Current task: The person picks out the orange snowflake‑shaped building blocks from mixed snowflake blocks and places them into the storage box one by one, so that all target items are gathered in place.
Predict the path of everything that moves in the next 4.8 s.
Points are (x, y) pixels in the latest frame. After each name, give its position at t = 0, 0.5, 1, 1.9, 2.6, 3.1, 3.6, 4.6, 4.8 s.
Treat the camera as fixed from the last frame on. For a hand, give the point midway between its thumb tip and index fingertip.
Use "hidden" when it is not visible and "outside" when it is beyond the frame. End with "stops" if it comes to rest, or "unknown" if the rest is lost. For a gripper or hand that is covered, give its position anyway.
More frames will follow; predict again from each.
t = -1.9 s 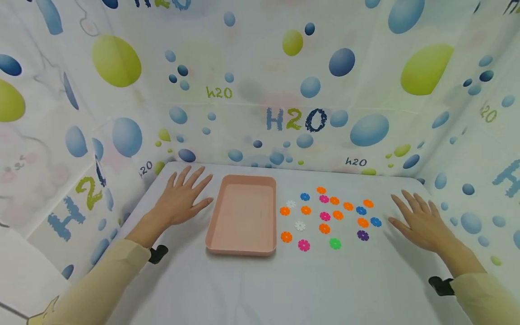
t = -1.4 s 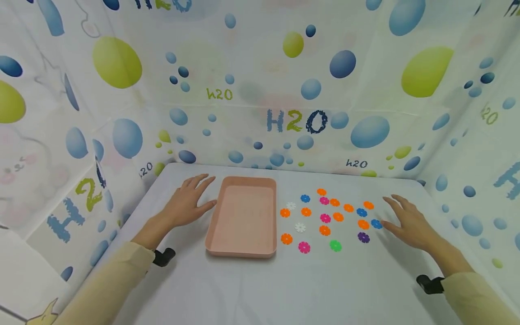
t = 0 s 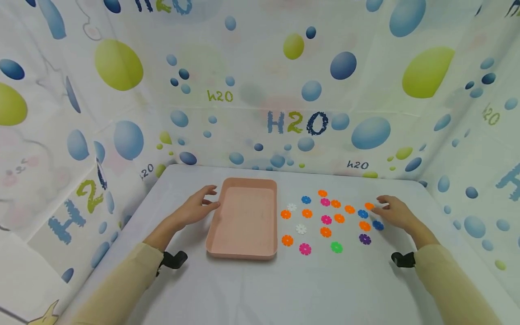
orange snowflake block: (370, 207) (370, 207) (369, 206) (367, 207) (370, 205) (368, 198) (348, 199) (318, 203) (313, 205)
left hand: (212, 195) (213, 200) (213, 206) stops
right hand: (368, 205) (367, 206) (366, 208) (364, 209) (367, 204) (366, 197) (345, 198) (315, 203) (310, 203)

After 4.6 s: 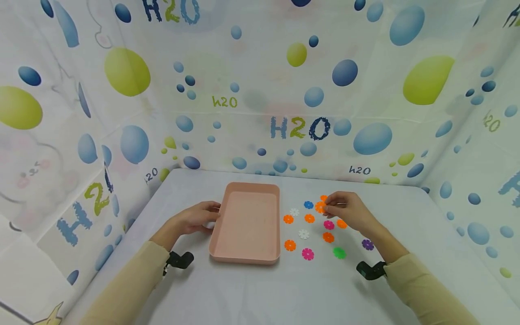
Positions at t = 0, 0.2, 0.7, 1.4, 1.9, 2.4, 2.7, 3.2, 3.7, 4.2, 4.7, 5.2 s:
orange snowflake block: (321, 207) (315, 208) (295, 217) (268, 227) (245, 232) (231, 234) stops
right hand: (318, 207) (313, 207) (292, 215) (264, 225) (241, 230) (226, 232) (225, 234) (226, 236) (226, 237) (226, 234) (248, 232) (275, 228)

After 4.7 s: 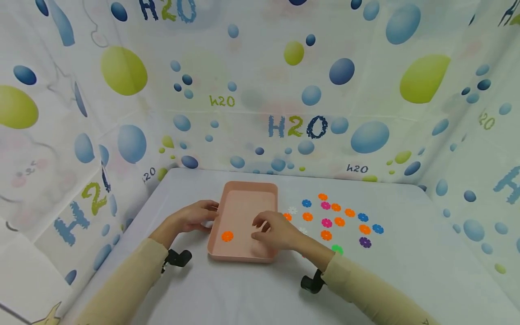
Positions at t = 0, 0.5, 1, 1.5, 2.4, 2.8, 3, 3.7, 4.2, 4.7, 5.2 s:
orange snowflake block: (365, 229) (365, 229) (365, 229) (365, 229) (365, 229) (363, 229) (364, 229) (366, 230) (360, 222) (340, 217) (317, 212)
right hand: (246, 231) (273, 227) (309, 220) (341, 214) (360, 228) (358, 229) (358, 229) (362, 228) (353, 220) (335, 216) (312, 212)

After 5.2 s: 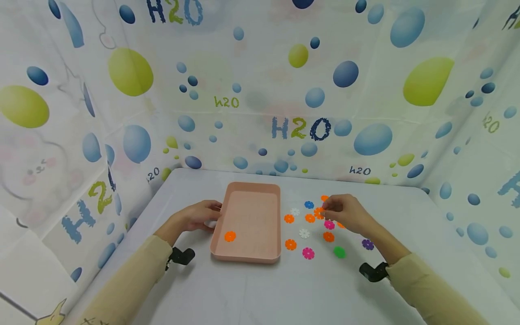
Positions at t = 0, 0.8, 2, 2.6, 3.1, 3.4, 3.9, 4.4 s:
orange snowflake block: (320, 213) (278, 206) (239, 212) (233, 221) (233, 223) stops
right hand: (315, 212) (273, 205) (234, 210) (229, 219) (228, 221) (228, 221) (231, 217) (246, 209)

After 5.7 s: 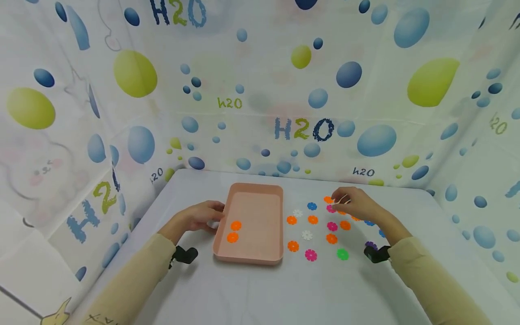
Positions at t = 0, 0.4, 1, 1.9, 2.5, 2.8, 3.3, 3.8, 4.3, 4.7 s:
orange snowflake block: (356, 218) (356, 218) (356, 218) (356, 215) (346, 210) (335, 206) (312, 202) (287, 203) (263, 202) (250, 204)
right hand: (325, 204) (346, 206) (352, 215) (350, 215) (341, 207) (330, 203) (307, 200) (282, 200) (258, 200) (245, 202)

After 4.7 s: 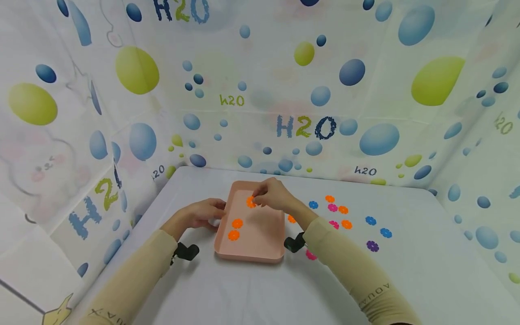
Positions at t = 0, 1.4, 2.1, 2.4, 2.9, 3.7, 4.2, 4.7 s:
orange snowflake block: (252, 202) (236, 211) stops
right hand: (246, 200) (233, 209) (233, 210) (235, 206) (246, 206) (282, 206) (308, 205) (331, 203)

